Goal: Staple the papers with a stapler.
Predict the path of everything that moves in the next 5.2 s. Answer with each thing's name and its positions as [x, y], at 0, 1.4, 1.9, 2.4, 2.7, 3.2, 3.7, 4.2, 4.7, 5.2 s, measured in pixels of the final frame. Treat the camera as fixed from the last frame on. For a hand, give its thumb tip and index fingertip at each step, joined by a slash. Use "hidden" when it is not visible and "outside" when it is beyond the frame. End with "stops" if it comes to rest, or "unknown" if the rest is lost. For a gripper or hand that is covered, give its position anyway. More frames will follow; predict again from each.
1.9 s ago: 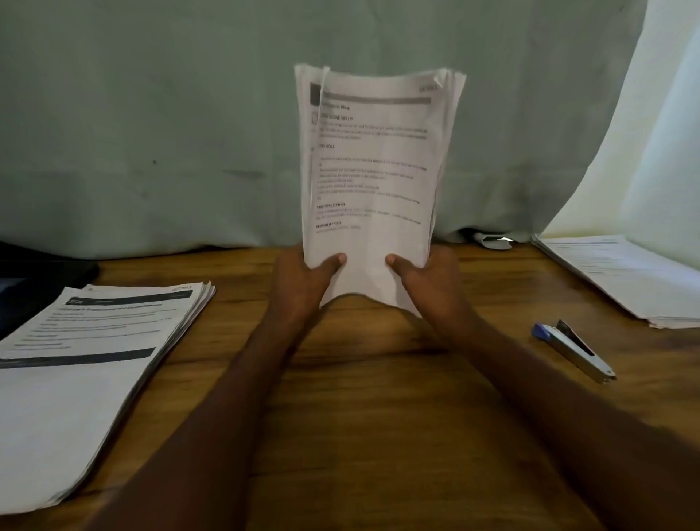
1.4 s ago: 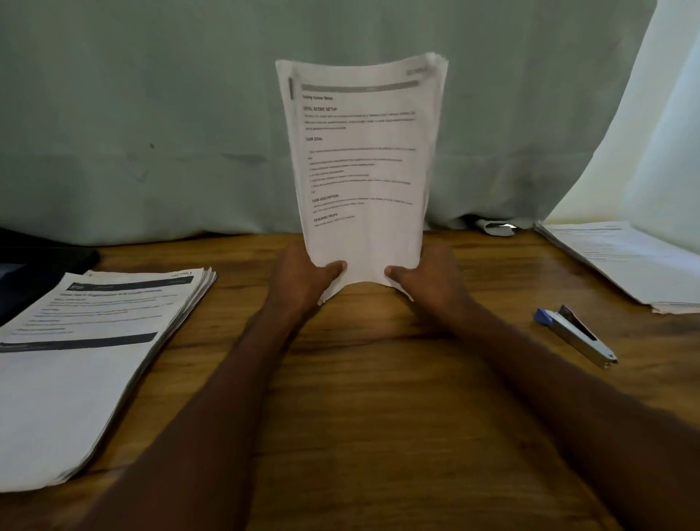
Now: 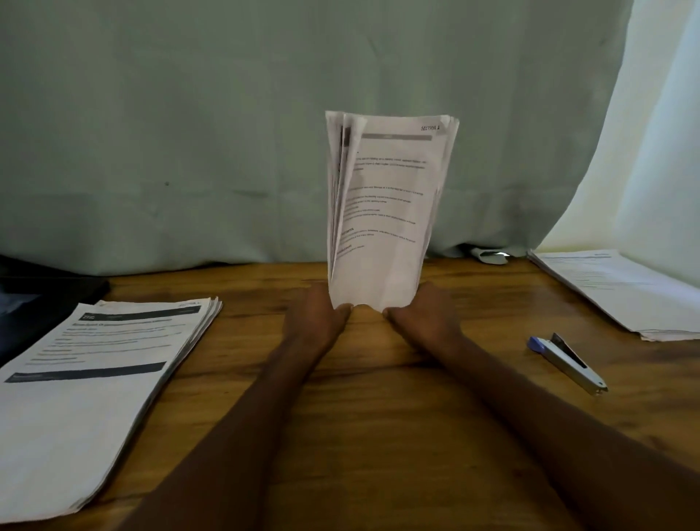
printed paper stack: [386, 210] [376, 211] [427, 304] [350, 270] [347, 248] [374, 247] [370, 230] [370, 240] [367, 226] [367, 241]
left hand: [352, 301]/[326, 286] [347, 275]/[336, 261] [332, 257]/[325, 251] [317, 257]/[298, 253] [297, 248]/[277, 234] [313, 239]/[295, 228] [324, 247]/[302, 235] [325, 275]/[302, 254] [330, 260]/[316, 235] [330, 280]/[317, 262]
right hand: [384, 309]/[408, 293] [393, 281]/[398, 264] unknown

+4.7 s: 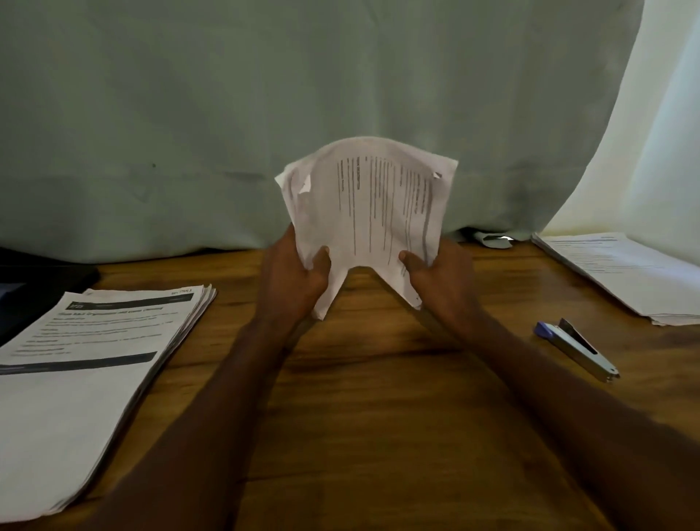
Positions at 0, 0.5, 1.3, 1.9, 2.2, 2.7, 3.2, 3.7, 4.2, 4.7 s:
printed paper stack: [366, 208] [366, 224] [366, 233] [347, 337] [366, 333] [381, 353] [376, 339] [376, 331] [377, 345] [387, 340]
left hand: [327, 244]/[313, 218] [328, 266]/[314, 248] [339, 281]/[325, 255] [319, 261]/[326, 274] [329, 287]/[336, 271] [314, 247]/[322, 235] [332, 255]/[341, 263] [337, 278]/[342, 271] [327, 261]/[335, 261] [329, 256]/[336, 263]
right hand: [406, 250]/[415, 228] [396, 276]/[409, 252] [440, 240]/[451, 235] [402, 273]/[399, 260] [400, 267]/[396, 263] [392, 275]/[388, 272] [399, 274]/[397, 267] [406, 272]/[400, 266] [406, 268]/[407, 269] [431, 252]/[441, 250]

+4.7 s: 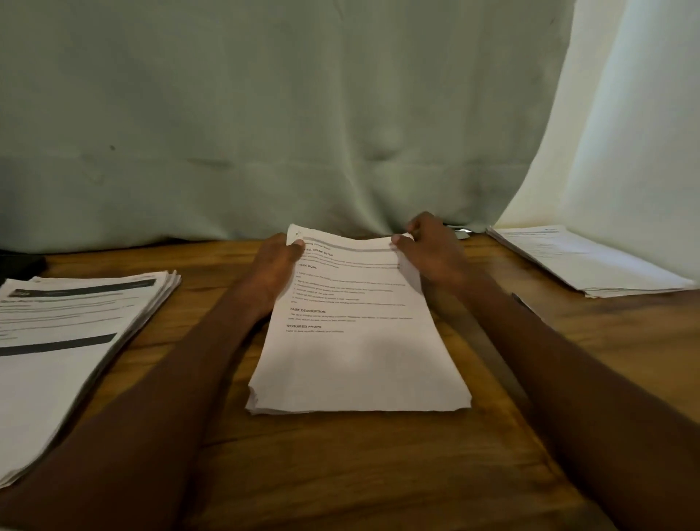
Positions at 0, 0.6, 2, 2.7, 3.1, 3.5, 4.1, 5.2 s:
printed paper stack: [355, 320] [366, 324] [350, 362] [355, 363] [358, 364] [352, 367] [356, 370] [359, 374]
silver and blue stapler: [529, 309] [500, 264] [349, 237] [340, 241] [342, 242] [359, 223] [353, 258] [345, 262]
left hand: [298, 240]/[306, 247] [311, 244]/[319, 246] [321, 255]/[321, 257] [317, 253]/[313, 259] [320, 254]/[317, 259] [323, 259]/[314, 264] [331, 262]/[327, 265] [336, 268]/[314, 255]
right hand: [395, 235]/[405, 234] [482, 270]/[496, 278] [338, 256]/[340, 252] [332, 262]/[334, 258] [331, 263]/[332, 258] [334, 232]/[339, 222] [338, 273]/[332, 245] [334, 263]/[329, 256]

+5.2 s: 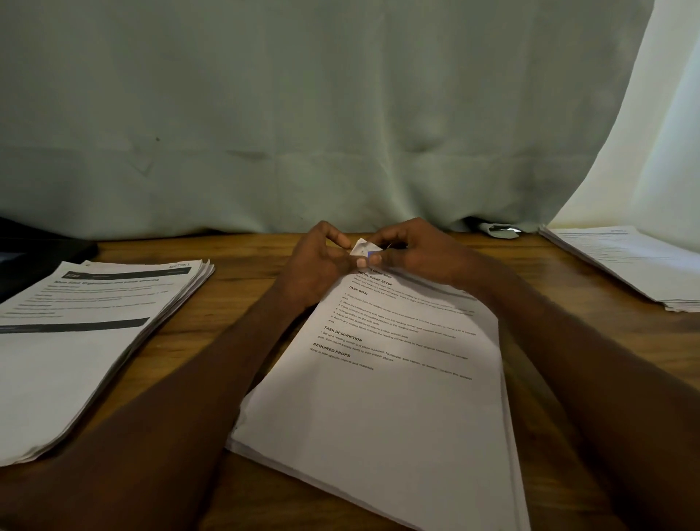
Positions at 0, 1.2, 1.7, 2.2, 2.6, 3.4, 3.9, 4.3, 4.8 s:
printed paper stack: [388, 378] [392, 374] [383, 369] [387, 368] [388, 371] [384, 362] [383, 368] [372, 344] [366, 315]
silver and blue stapler: [377, 255] [378, 253] [373, 250] [377, 249] [375, 249] [392, 227] [366, 230] [451, 199] [438, 255]
left hand: [369, 262]/[346, 247] [362, 259]/[357, 267] [360, 256]/[354, 264] [361, 254]/[352, 260] [361, 255]/[352, 261] [346, 253]/[350, 252] [356, 252]/[355, 248] [326, 240]/[324, 243] [306, 225]/[302, 233]
right hand: [366, 257]/[361, 250] [371, 256]/[365, 250] [364, 253]/[363, 251] [370, 251]/[360, 239] [367, 250]/[359, 245] [391, 221]/[383, 217] [367, 227]/[358, 220] [435, 182]/[431, 204] [394, 246]/[411, 239]

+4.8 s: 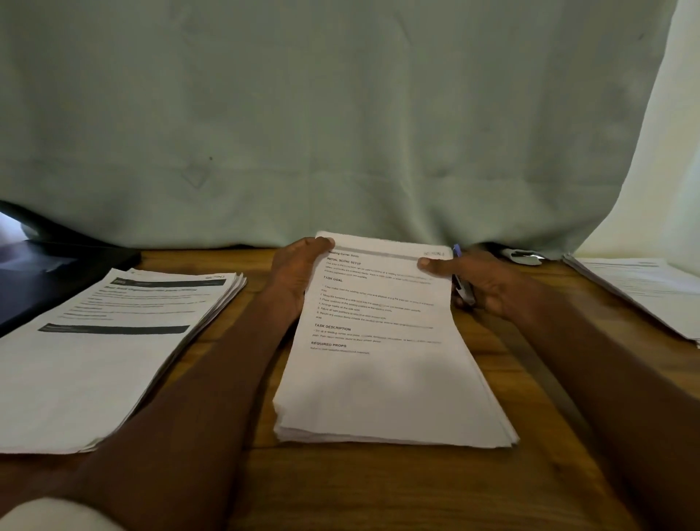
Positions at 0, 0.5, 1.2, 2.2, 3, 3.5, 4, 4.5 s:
printed paper stack: [388, 334] [374, 302] [348, 296] [73, 350] [58, 348] [160, 308] stops
silver and blue stapler: [462, 279] [459, 275] [429, 277] [214, 294] [221, 293] [359, 288] [573, 342] [576, 364]
left hand: [336, 246]/[332, 252] [335, 265]/[335, 263] [293, 274]/[279, 256] outside outside [315, 272]/[307, 273] [502, 332]/[482, 314] [559, 280]/[553, 302]
right hand: [419, 269]/[434, 262] [431, 243]/[437, 250] [395, 271]/[400, 276] [168, 313]/[186, 308] [189, 310]/[213, 306] [320, 294]/[343, 290] [567, 342]/[596, 354] outside

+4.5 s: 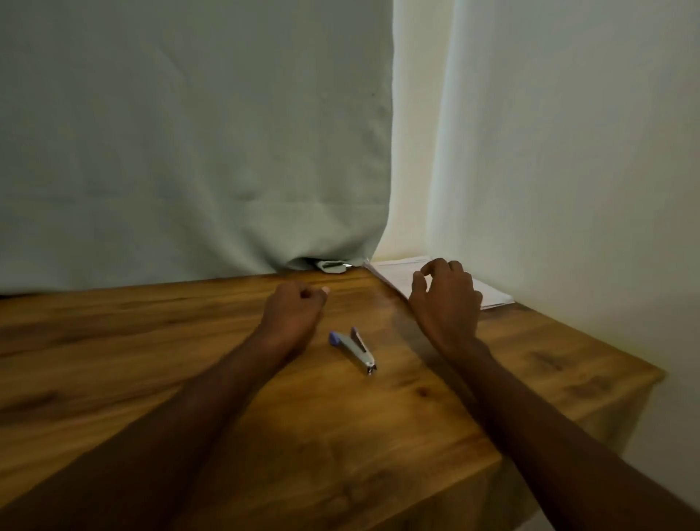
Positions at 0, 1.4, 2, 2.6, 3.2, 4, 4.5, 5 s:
printed paper stack: [421, 280] [425, 261] [409, 227] [193, 250] [191, 273] [197, 274] stops
left hand: [328, 285]/[328, 304] [388, 280]/[378, 275] [366, 231]/[363, 221] [136, 264]/[137, 248] [144, 285]/[136, 274] [144, 285]/[139, 270] [146, 282]/[144, 269] [152, 290]/[147, 272]
right hand: [421, 272]/[425, 273] [463, 269]/[467, 270] [444, 246]/[443, 243] [265, 249]/[269, 237] [270, 250]/[273, 244] [270, 249]/[278, 241] [273, 249]/[295, 226] [287, 246]/[296, 220]

